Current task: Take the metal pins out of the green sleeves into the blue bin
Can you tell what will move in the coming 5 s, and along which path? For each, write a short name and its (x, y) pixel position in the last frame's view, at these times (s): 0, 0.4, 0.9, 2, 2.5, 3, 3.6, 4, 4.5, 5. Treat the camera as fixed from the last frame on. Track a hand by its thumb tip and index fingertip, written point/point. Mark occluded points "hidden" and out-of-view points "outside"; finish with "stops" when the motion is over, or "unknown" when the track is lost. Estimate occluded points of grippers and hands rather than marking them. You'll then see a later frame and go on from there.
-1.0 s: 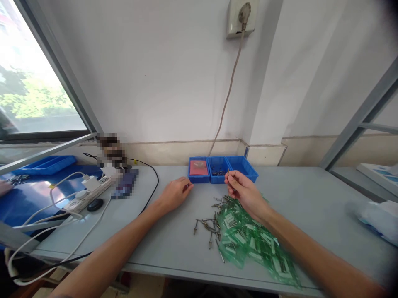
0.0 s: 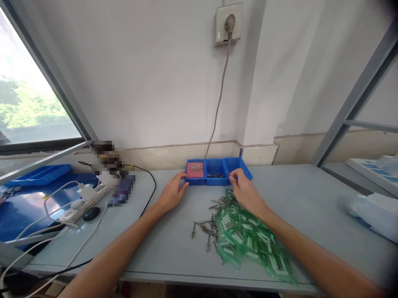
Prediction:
thin metal pin: hidden hidden (219, 176) (217, 178) (215, 190) (215, 182) (218, 178) (217, 182) (215, 184) (219, 176)
left hand: (187, 182)/(188, 176) (190, 190)/(184, 173) stops
right hand: (232, 177)/(232, 179) (230, 175)/(231, 177) (223, 180)/(222, 182) (217, 182)/(223, 185) (218, 190)/(220, 193) (217, 183)/(215, 185) (220, 179)/(217, 184) (220, 183)/(218, 185) (219, 184)/(217, 186) (221, 177)/(219, 183)

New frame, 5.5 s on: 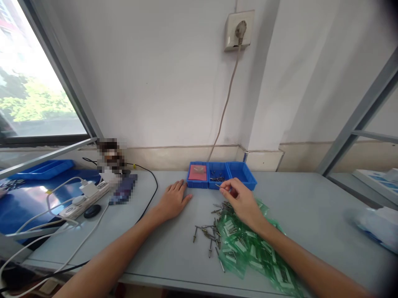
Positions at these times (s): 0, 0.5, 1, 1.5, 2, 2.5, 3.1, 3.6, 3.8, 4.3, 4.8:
thin metal pin: (219, 186) (216, 189) (221, 183) (222, 182) (217, 190) (218, 186) (221, 184) (215, 192) (221, 184) (227, 179) hidden
right hand: (222, 187)/(222, 190) (219, 191)/(219, 191) (223, 183)/(220, 189) (224, 183)/(221, 189) (221, 191)/(223, 193) (221, 185)/(222, 195) (222, 187)/(221, 190) (219, 191)/(219, 194) (223, 185)/(223, 188) (228, 180)/(231, 182) (217, 202)/(217, 199)

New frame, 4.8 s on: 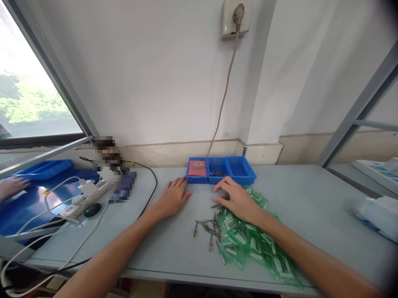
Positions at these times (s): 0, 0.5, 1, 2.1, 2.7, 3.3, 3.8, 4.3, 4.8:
metal pin with collar: (195, 229) (195, 229) (195, 229) (195, 229) hidden hidden hidden (190, 221) (183, 222)
left hand: (191, 191)/(189, 182) (191, 191)/(189, 181) (191, 191)/(189, 182) (202, 203)/(203, 196) (217, 248)/(224, 205) (215, 225)/(220, 202) (211, 218)/(217, 203) (204, 203)/(207, 200) (199, 199)/(199, 202)
right hand: (216, 197)/(217, 194) (220, 196)/(222, 201) (221, 194)/(222, 200) (225, 178)/(224, 183) (225, 177)/(223, 182) (221, 176)/(220, 181) (226, 175)/(230, 178) stops

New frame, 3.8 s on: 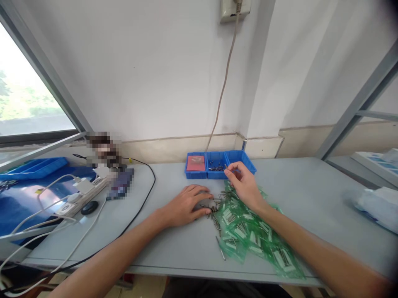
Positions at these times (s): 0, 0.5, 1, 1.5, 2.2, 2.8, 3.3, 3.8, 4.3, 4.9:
metal pin with collar: hidden (189, 217) (182, 217) (180, 216) (185, 228) (178, 226) (178, 224) (182, 228) stops
left hand: (211, 213)/(216, 198) (203, 198)/(206, 195) (198, 194)/(198, 197) (198, 197)/(189, 204) (196, 202)/(197, 200) (193, 208)/(196, 203) (201, 205)/(197, 201) (192, 191)/(191, 191) (185, 184)/(186, 187) (183, 183)/(187, 182)

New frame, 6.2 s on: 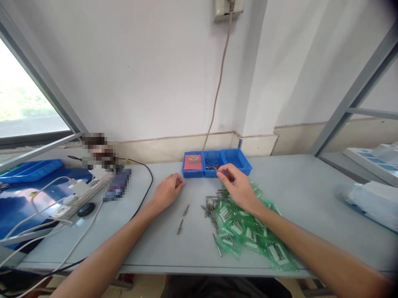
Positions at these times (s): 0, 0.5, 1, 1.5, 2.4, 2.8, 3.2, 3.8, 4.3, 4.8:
thin metal pin: (216, 169) (216, 169) (216, 170) (213, 173) (212, 175) (212, 175) (212, 175) (212, 175) (216, 170) (223, 167)
right hand: (220, 173)/(219, 175) (220, 173)/(219, 175) (220, 173)/(219, 175) (217, 176)/(217, 176) (217, 176)/(216, 178) (217, 177)/(216, 178) (217, 177)/(216, 178) (217, 176)/(216, 178) (219, 171)/(218, 176) (224, 166)/(226, 170)

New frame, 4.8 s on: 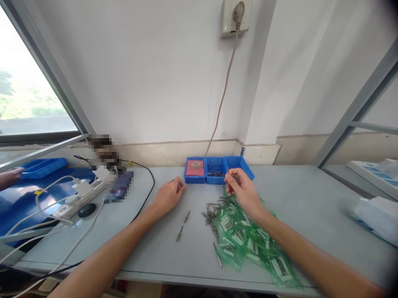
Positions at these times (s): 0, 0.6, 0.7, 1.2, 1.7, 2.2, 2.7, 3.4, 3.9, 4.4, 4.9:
thin metal pin: (226, 174) (216, 184) (217, 183) (222, 174) (223, 174) (217, 179) (223, 173) (221, 174) (217, 182) (223, 175) (223, 173)
right hand: (226, 173)/(229, 177) (218, 183)/(225, 186) (218, 182)/(225, 185) (224, 176)/(220, 178) (223, 176)/(225, 178) (220, 181)/(221, 184) (224, 175)/(222, 179) (222, 176)/(223, 180) (219, 182)/(221, 185) (225, 175)/(223, 182) (224, 175)/(224, 179)

